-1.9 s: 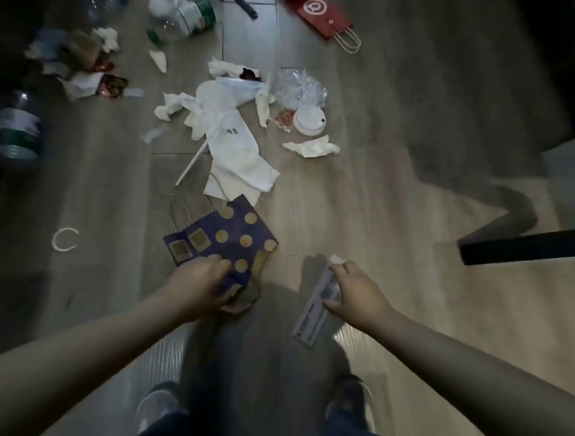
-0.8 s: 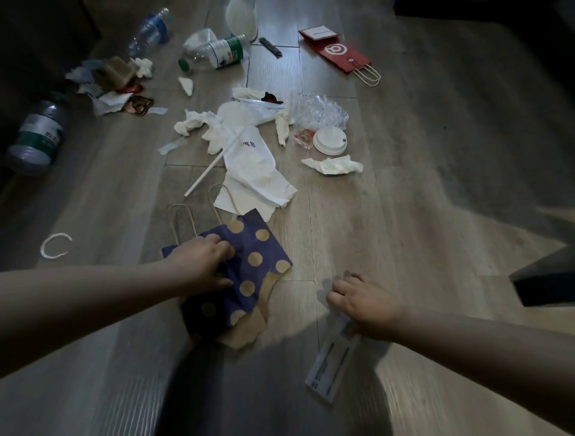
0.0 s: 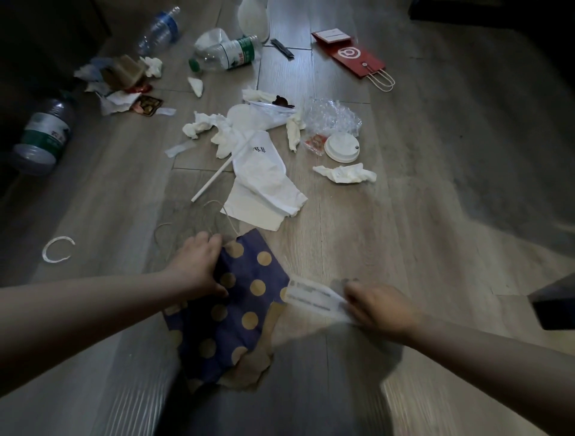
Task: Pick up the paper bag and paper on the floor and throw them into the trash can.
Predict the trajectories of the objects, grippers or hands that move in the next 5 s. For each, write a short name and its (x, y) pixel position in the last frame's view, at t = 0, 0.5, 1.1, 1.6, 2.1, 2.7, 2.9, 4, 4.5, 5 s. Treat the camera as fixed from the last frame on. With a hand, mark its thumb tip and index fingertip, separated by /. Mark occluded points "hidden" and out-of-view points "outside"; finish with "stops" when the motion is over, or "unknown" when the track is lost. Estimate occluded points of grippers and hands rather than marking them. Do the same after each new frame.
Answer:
purple polka-dot paper bag: (230, 306) (228, 309) (202, 288) (204, 285) (201, 295) (206, 291) (211, 285) (245, 12) hidden hidden
white paper packet with slipper and napkin: (319, 300) (312, 251) (264, 179) (255, 179) (260, 171) (270, 157) (280, 146) outside hidden hidden
left hand: (230, 295)/(225, 238) (225, 277)/(213, 251) (194, 245)/(174, 236) (191, 241)/(171, 233) (190, 247)/(165, 241) (198, 242)/(179, 233) (205, 237)/(184, 226) unknown
right hand: (341, 303)/(348, 302) (328, 263)/(332, 269) (277, 194)/(281, 199) (241, 198)/(260, 148) (240, 186)/(260, 153) (271, 168)/(273, 155) (280, 157)/(283, 153) unknown

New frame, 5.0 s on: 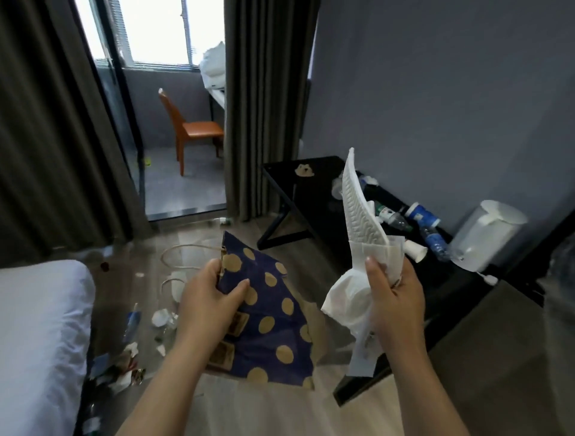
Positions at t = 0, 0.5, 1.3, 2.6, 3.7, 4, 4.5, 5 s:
purple polka-dot paper bag: (262, 315) (366, 407) hidden hidden hidden hidden hidden hidden
white paper packet with slipper and napkin: (367, 261) outside hidden hidden hidden hidden hidden hidden
left hand: (247, 279)/(242, 272) (379, 393)/(356, 377) unknown
right hand: (371, 257)/(370, 249) outside unknown

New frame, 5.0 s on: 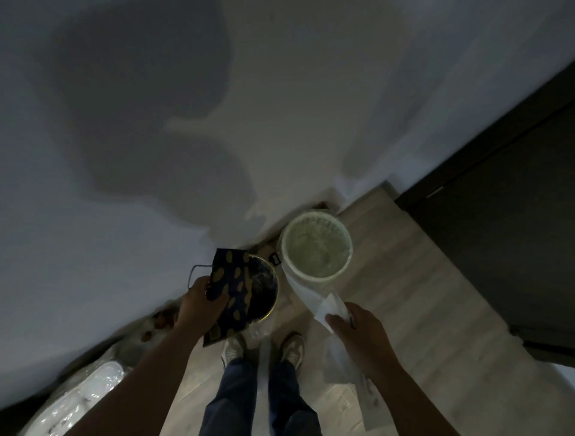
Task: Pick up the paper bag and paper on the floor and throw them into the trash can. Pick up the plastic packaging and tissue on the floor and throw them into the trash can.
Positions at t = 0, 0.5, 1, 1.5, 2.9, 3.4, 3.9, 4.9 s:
white paper packet with slipper and napkin: (329, 310) (292, 303) (253, 290) (247, 300) outside hidden hidden hidden
left hand: (226, 292)/(214, 280) (213, 309)/(213, 303) (202, 306)/(202, 299) (208, 300)/(209, 295) outside unknown
right hand: (327, 317)/(331, 319) (293, 303)/(296, 303) (253, 281)/(255, 286) (240, 283)/(258, 283) outside/(97, 400) unknown

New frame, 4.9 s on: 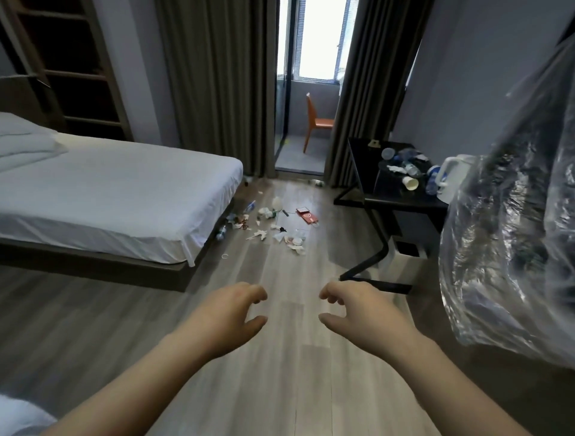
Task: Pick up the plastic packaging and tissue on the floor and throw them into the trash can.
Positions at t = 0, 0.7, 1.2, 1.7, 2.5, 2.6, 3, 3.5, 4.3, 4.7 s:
left hand: (272, 314)/(272, 294) (267, 197)/(269, 192) (284, 168)/(284, 166) (277, 153)/(278, 153) (291, 154)/(291, 155) (292, 159)/(292, 160) (289, 189)/(288, 190) (285, 226)/(284, 226) (284, 235)/(284, 234) (282, 236)/(283, 235)
right hand: (318, 311)/(316, 291) (295, 203)/(297, 196) (307, 171)/(307, 168) (297, 157)/(298, 155) (307, 156)/(307, 156) (309, 160)/(309, 159) (305, 189)/(305, 189) (296, 230)/(298, 229) (296, 247)/(295, 244) (296, 246)/(296, 244)

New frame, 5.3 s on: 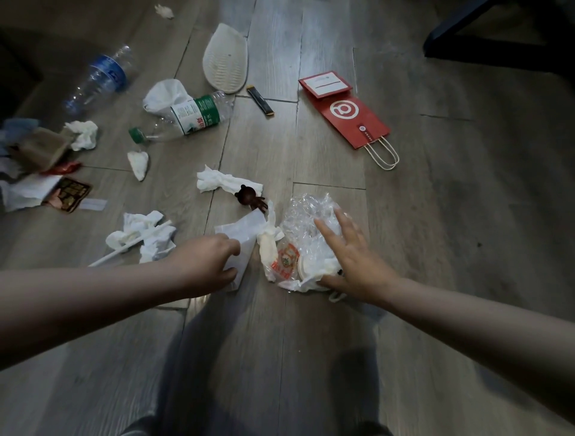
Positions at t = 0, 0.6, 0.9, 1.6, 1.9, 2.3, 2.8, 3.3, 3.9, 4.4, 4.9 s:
crumpled clear plastic with tissue and lid: (313, 247) (310, 251) (316, 251) (342, 257) (351, 256) (355, 260) (353, 260) (355, 256) (380, 119) hidden hidden
tissue with translucent and red-printed wrappers: (261, 245) (261, 245) (261, 245) (272, 243) (276, 248) (283, 255) (283, 261) (276, 266) (222, 166) hidden hidden
left hand: (240, 264)/(241, 249) (233, 260)/(234, 247) (237, 257)/(238, 244) (296, 261)/(266, 205) (299, 271)/(275, 211) (293, 260)/(281, 228) (291, 263)/(298, 214) (289, 256)/(282, 245) (229, 136)/(212, 129) unknown
right hand: (318, 279)/(317, 217) (310, 286)/(302, 242) (315, 290)/(312, 244) (334, 295)/(336, 244) (342, 294)/(346, 249) (347, 296)/(349, 254) (346, 298)/(348, 252) (345, 292)/(350, 247) (364, 136)/(373, 108) unknown

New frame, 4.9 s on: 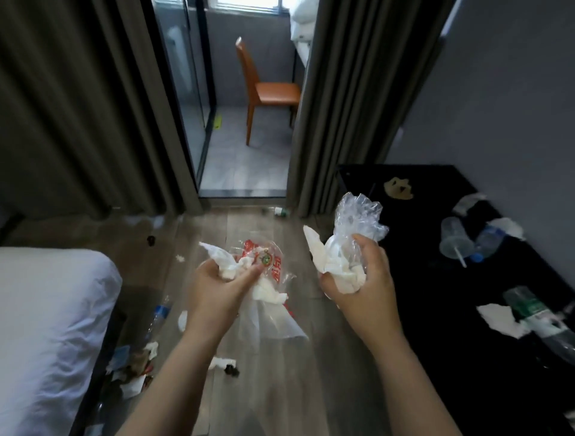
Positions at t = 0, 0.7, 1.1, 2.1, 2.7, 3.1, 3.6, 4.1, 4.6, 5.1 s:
crumpled clear plastic with tissue and lid: (349, 245) outside hidden hidden hidden hidden hidden hidden hidden hidden
tissue with translucent and red-printed wrappers: (261, 282) (341, 335) outside hidden hidden hidden hidden hidden hidden hidden
left hand: (262, 266)/(253, 269) (360, 319)/(334, 316) unknown
right hand: (320, 275)/(345, 236) outside/(559, 435) unknown

